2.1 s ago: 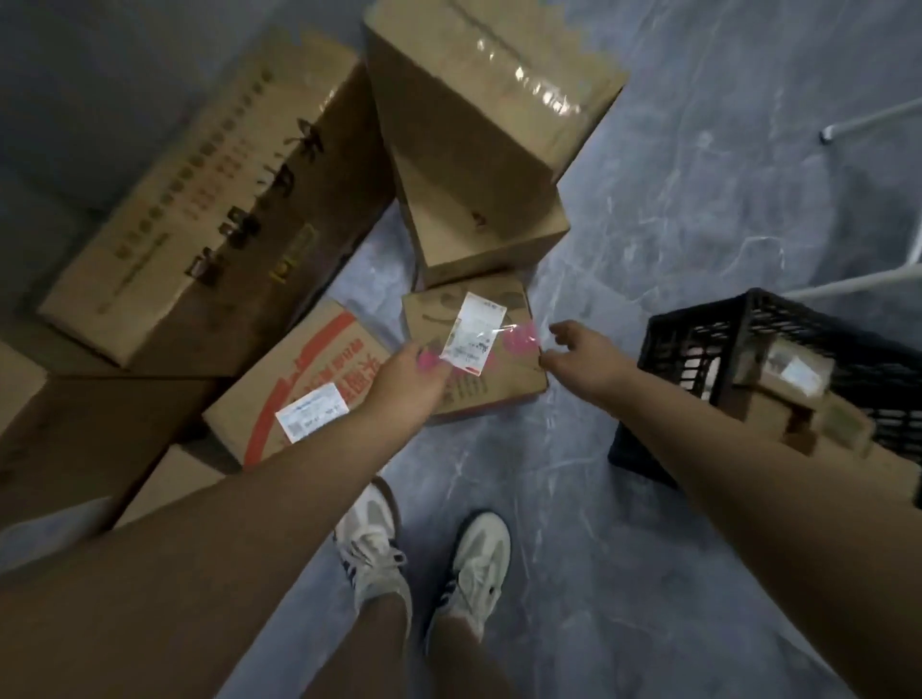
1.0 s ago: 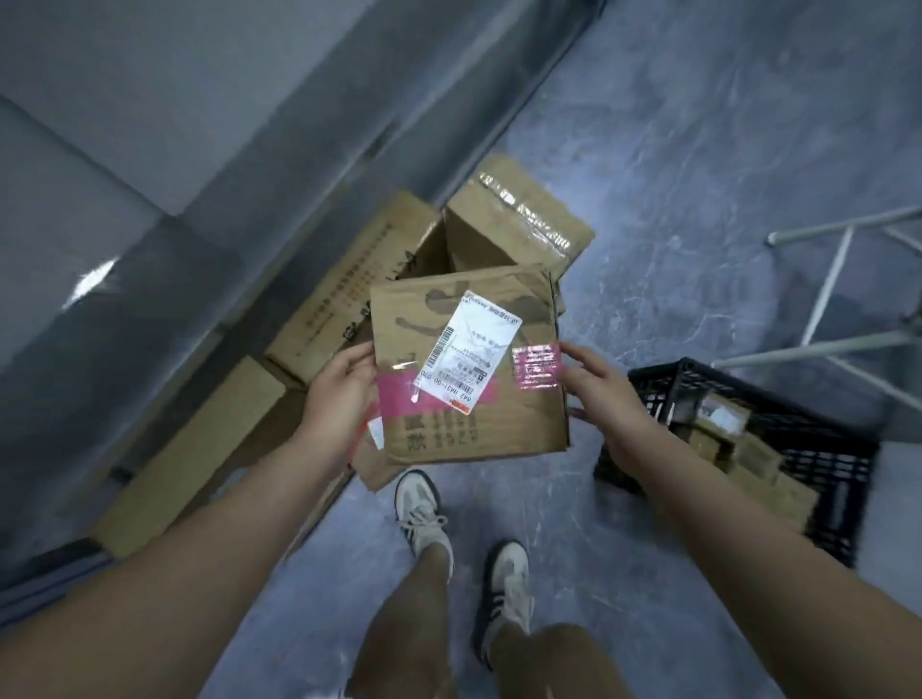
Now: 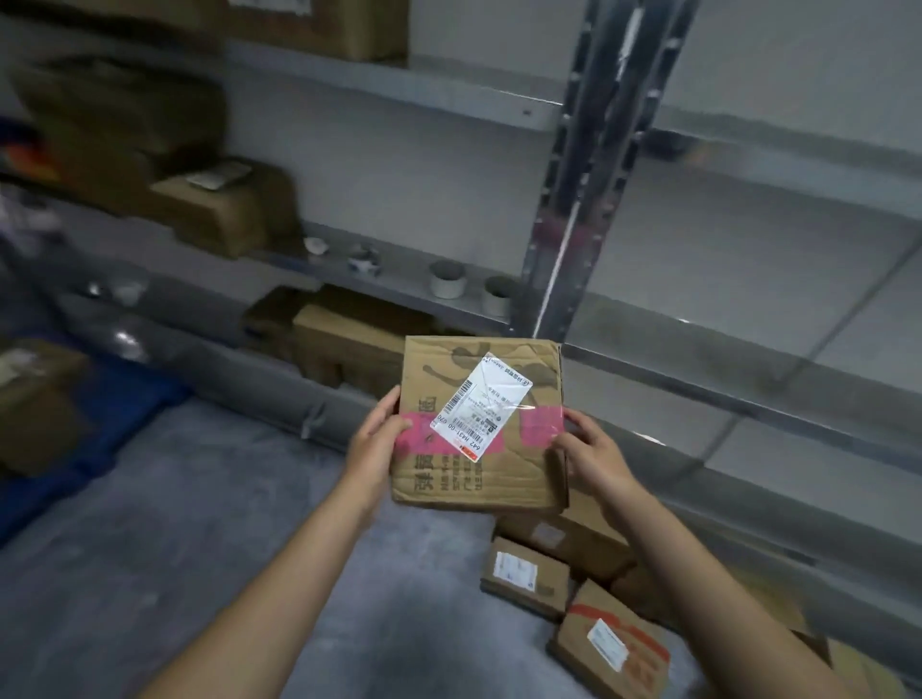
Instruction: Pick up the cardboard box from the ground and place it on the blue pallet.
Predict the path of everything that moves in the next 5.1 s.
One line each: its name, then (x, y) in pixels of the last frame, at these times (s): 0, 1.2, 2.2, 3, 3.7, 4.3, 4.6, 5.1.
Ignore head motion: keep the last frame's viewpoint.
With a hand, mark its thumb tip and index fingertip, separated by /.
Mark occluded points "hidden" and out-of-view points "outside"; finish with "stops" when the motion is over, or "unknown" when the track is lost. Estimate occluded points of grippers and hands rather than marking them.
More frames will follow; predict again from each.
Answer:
cardboard box with pink tape: (480, 424) outside outside outside outside hidden hidden hidden
left hand: (406, 424)/(406, 387) outside outside outside outside outside (35, 201)/(91, 179) (215, 328)/(279, 302)
right hand: (546, 424)/(553, 405) outside outside outside outside outside (41, 204)/(89, 200) (212, 365)/(275, 370)

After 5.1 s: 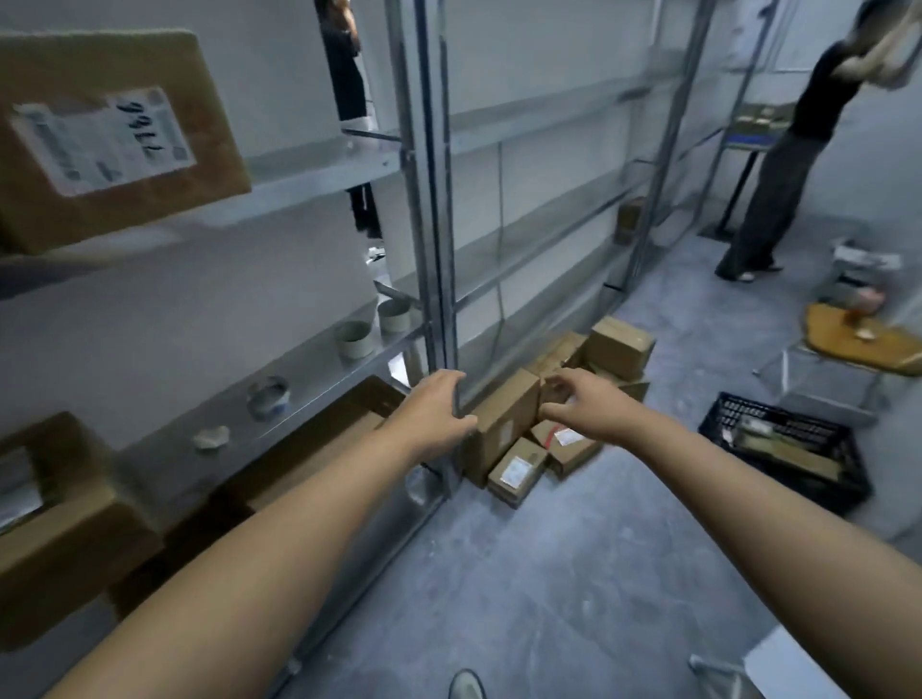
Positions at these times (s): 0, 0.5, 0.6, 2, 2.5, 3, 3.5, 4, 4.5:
cardboard box with red stripe and lettering: (568, 442) (568, 442) (568, 442) (569, 435) (590, 423) (585, 324) (567, 300) (496, 382) outside
left hand: (480, 421)/(467, 373) (562, 333)/(554, 316) (570, 329)/(562, 311) (555, 438)/(544, 437) (564, 426)/(567, 427) (551, 323)/(553, 314) (545, 304)/(536, 294) (506, 420)/(483, 417) outside
right hand: (540, 409)/(546, 379) (606, 339)/(615, 325) (615, 334)/(625, 320) (589, 419)/(591, 421) (616, 406)/(616, 408) (624, 309)/(621, 311) (610, 284)/(602, 279) (517, 329)/(508, 328) (324, 654)/(301, 665)

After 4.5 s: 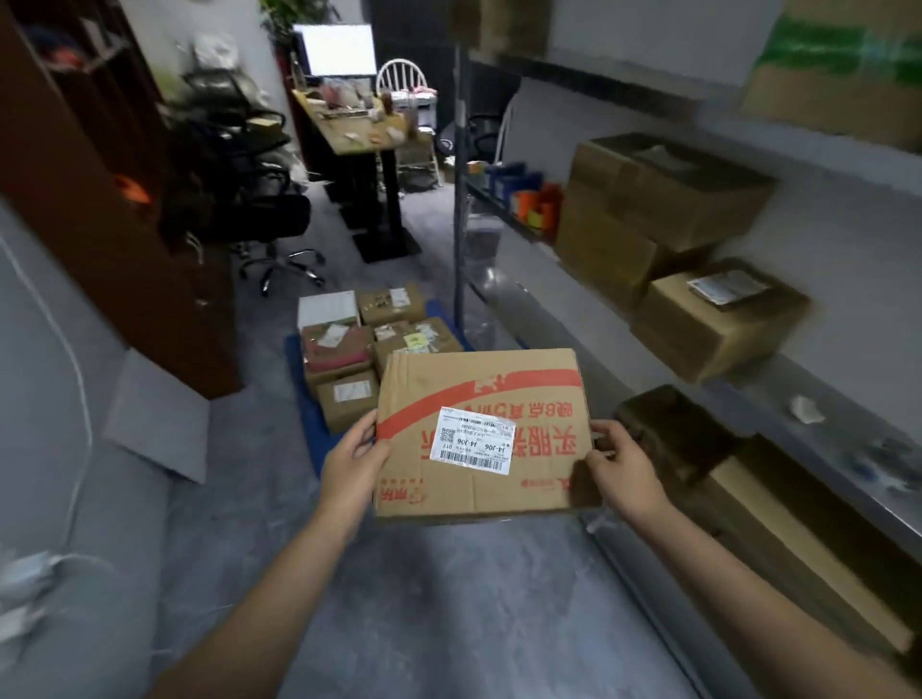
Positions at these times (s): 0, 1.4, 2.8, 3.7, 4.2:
cardboard box with red stripe and lettering: (484, 434) (401, 242) (407, 301) (404, 308) (404, 308)
left hand: (388, 443)/(381, 408) (360, 238)/(366, 226) (393, 296)/(390, 293) (386, 150)/(384, 136) (439, 155)/(452, 136)
right hand: (585, 442)/(582, 427) (436, 232)/(436, 230) (428, 287)/(422, 286) (403, 143)/(404, 138) (451, 152)/(463, 152)

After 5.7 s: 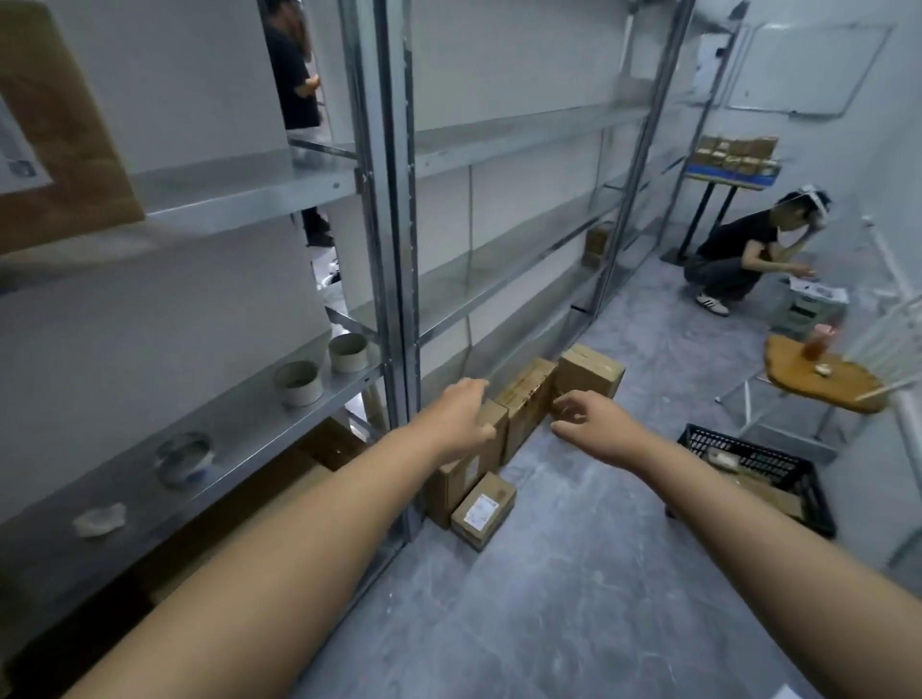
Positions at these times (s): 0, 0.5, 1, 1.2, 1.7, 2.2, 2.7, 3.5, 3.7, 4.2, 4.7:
small flat cardboard box with white label: (484, 510) (484, 510) (484, 510) (484, 510) (484, 510) (486, 507) (504, 432) (438, 472) (358, 673) outside outside
left hand: (494, 424)/(485, 375) (510, 366)/(502, 340) (513, 360)/(495, 347) (496, 382)/(480, 378) (472, 507)/(459, 513) (471, 521)/(472, 517) (483, 437)/(477, 433) (441, 531)/(417, 511) outside unknown
right hand: (550, 425)/(553, 405) (542, 362)/(547, 351) (534, 346)/(529, 341) (533, 369)/(529, 366) (511, 474)/(511, 467) (503, 486)/(505, 488) (540, 413)/(537, 415) (472, 419)/(456, 418) (383, 563)/(357, 562) outside outside

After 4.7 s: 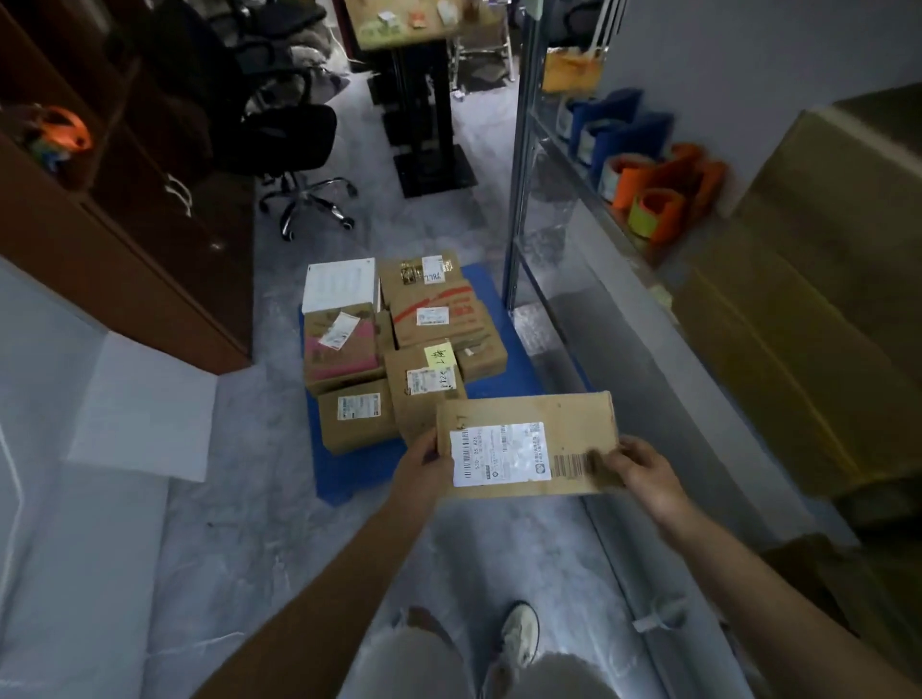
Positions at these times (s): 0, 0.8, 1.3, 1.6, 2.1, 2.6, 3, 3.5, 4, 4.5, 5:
small flat cardboard box with white label: (527, 445) (519, 353) (504, 370) (497, 383) (492, 364) (499, 376) (499, 376) (499, 376) (499, 376) hidden hidden
left hand: (463, 457)/(462, 434) (504, 368)/(468, 367) (494, 376)/(463, 378) (491, 387)/(461, 383) (485, 355)/(470, 347) (394, 188)/(369, 170) (358, 52)/(334, 15) (372, 33)/outside (648, 214)/(695, 138) unknown
right hand: (598, 454)/(602, 447) (541, 353)/(567, 339) (524, 358)/(538, 358) (525, 382)/(522, 381) (495, 345)/(489, 349) (428, 187)/(425, 168) (380, 38)/(379, 7) (400, 26)/outside (687, 210)/(787, 123) unknown

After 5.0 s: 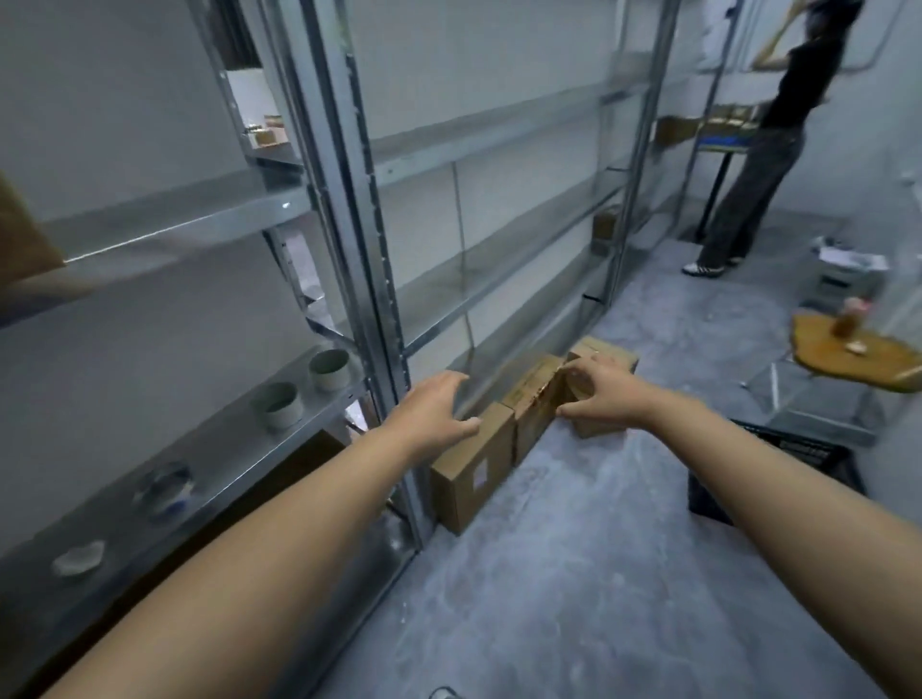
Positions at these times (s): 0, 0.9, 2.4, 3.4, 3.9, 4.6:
taped cardboard box labeled 7786: (605, 360) (605, 360) (605, 360) (634, 272) (659, 228) (556, 255)
left hand: (482, 420)/(466, 373) (629, 274)/(622, 249) (591, 319)/(583, 318) (611, 256)/(606, 260) (623, 213)/(626, 225) (547, 278)/(549, 277)
right hand: (555, 409)/(562, 369) (656, 277)/(665, 260) (635, 328)/(644, 332) (670, 254)/(668, 269) (695, 220)/(690, 228) (590, 242)/(569, 247)

